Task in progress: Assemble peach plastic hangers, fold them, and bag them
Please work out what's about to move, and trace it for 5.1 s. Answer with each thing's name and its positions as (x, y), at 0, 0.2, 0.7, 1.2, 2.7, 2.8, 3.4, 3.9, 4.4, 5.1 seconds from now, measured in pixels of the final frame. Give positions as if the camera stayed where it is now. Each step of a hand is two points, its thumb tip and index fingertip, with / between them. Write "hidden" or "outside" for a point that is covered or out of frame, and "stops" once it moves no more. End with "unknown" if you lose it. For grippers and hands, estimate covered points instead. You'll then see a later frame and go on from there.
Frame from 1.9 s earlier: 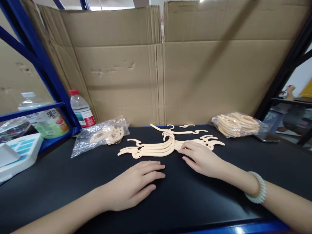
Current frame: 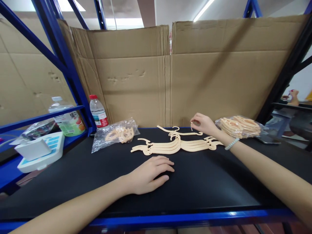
small peach hanger end piece: (192, 125) (193, 127) (171, 152) (156, 152) (147, 140) (147, 140) (148, 141) (144, 143) (142, 145) (140, 144)
peach folding plastic hanger: (175, 133) (175, 133) (175, 133) (176, 132) (191, 137) (190, 137) (191, 141) (186, 145) (185, 144) (185, 140)
left hand: (168, 178)/(177, 174) (172, 177)/(181, 173) (169, 153)/(169, 154) (164, 150)/(159, 154) (156, 147)/(152, 148) (156, 147)/(153, 148) (156, 148)/(152, 150) (154, 157)/(149, 153) (154, 155)/(148, 152) (151, 152)/(147, 150)
right hand: (193, 123)/(191, 124) (198, 123)/(198, 122) (173, 156)/(174, 153) (183, 133)/(182, 133) (197, 141)/(192, 141) (198, 141)/(193, 142) (198, 143)/(193, 145) (195, 148)/(190, 148) stops

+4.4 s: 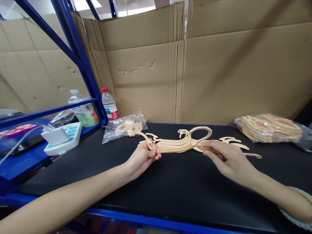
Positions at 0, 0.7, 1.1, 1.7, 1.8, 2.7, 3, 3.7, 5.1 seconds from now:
small peach hanger end piece: (147, 140) (145, 139) (148, 140) (147, 150) (147, 146) hidden hidden hidden hidden
peach folding plastic hanger: (196, 144) (196, 138) (198, 130) (193, 141) (193, 142) (190, 139) (190, 134) stops
peach folding plastic hanger: (192, 146) (192, 146) (192, 146) hidden hidden (190, 136) (190, 131) (189, 133) (187, 133)
nested set of peach plastic hangers: (187, 141) (187, 141) (187, 141) (187, 141) (187, 141) (190, 132) (189, 128) stops
left hand: (160, 152)/(153, 148) (158, 148)/(153, 146) (162, 144)/(160, 144) (172, 180)/(184, 172) (172, 176)/(182, 168) (177, 168)/(174, 144) unknown
right hand: (206, 151)/(200, 147) (205, 149)/(200, 146) (208, 141)/(203, 139) (207, 155)/(203, 155) (207, 155)/(204, 156) (196, 148)/(197, 136) (195, 141)/(196, 131) (196, 141)/(194, 132) (204, 158)/(208, 159)

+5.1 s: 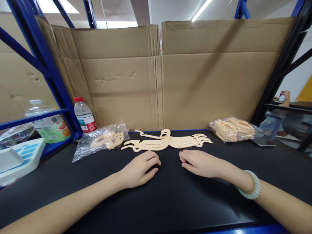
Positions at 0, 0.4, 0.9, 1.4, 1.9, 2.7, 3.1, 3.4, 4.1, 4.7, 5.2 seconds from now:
peach folding plastic hanger: (169, 143) (169, 143) (169, 143) (169, 143) (168, 143) (169, 142) (174, 127) (168, 138) (166, 138) (166, 138) (165, 178)
left hand: (156, 169)/(161, 169) (156, 169)/(162, 169) (167, 193)/(174, 164) unknown
right hand: (184, 165)/(187, 166) (184, 165)/(187, 166) (183, 164)/(186, 165) (196, 158)/(190, 163) (194, 147)/(189, 146) (192, 147)/(193, 149) (195, 139)/(194, 136) (192, 147)/(189, 146) (195, 142)/(192, 144) (189, 143)/(186, 140) (176, 158)/(183, 152)

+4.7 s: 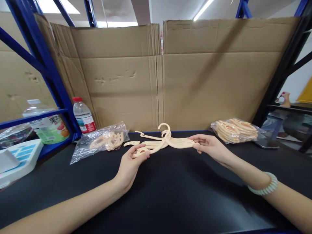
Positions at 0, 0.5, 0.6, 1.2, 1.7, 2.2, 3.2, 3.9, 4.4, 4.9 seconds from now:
peach folding plastic hanger: (167, 140) (167, 182) (166, 180) (167, 173) (169, 174) (168, 175) (169, 169) (166, 171) stops
left hand: (151, 152)/(146, 145) (167, 163)/(165, 160) (167, 162)/(164, 160) (164, 159)/(162, 159) (166, 161)/(164, 159) (166, 163)/(164, 163) (159, 172)/(165, 161) (154, 167)/(162, 160) (153, 165)/(160, 163) (153, 165)/(160, 163)
right hand: (192, 145)/(188, 141) (179, 161)/(185, 155) (178, 161)/(186, 156) (176, 166)/(172, 166) (176, 168)/(174, 168) (178, 167)/(173, 166) (181, 175)/(170, 165) (182, 175)/(171, 166) (190, 160)/(183, 154) (194, 147)/(189, 144)

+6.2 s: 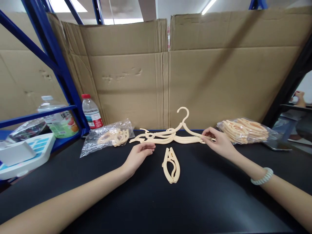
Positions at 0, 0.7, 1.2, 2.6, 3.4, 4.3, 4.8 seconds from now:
peach folding plastic hanger: (183, 124) (172, 137) (171, 137) (173, 164) (174, 156) (185, 154) (185, 162)
left hand: (152, 151)/(155, 146) (159, 153)/(163, 149) (160, 152)/(162, 149) (166, 154)/(161, 152) (170, 160)/(170, 148) (172, 184)/(180, 172) (169, 177)/(178, 168)
right hand: (202, 136)/(203, 138) (198, 144)/(193, 143) (200, 140)/(197, 139) (186, 162)/(179, 159) (189, 164)/(179, 152) (190, 149)/(184, 150) (188, 163)/(182, 154)

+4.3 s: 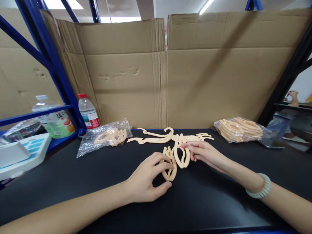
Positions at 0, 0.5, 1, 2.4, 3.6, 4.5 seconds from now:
peach folding plastic hanger: (169, 165) (166, 161) (166, 157) (164, 158) (158, 158) (159, 160)
peach folding plastic hanger: (182, 153) (182, 161) (183, 164) (180, 165) (175, 158) (175, 158)
left hand: (169, 182)/(176, 171) (166, 176)/(175, 167) (170, 190)/(182, 171) (170, 190)/(183, 171) (146, 167)/(159, 152) (146, 159)/(155, 150)
right hand: (187, 148)/(181, 149) (185, 162)/(179, 153) (187, 161)/(181, 159) (186, 163)/(177, 162) (187, 165)/(174, 163) (189, 165)/(181, 159)

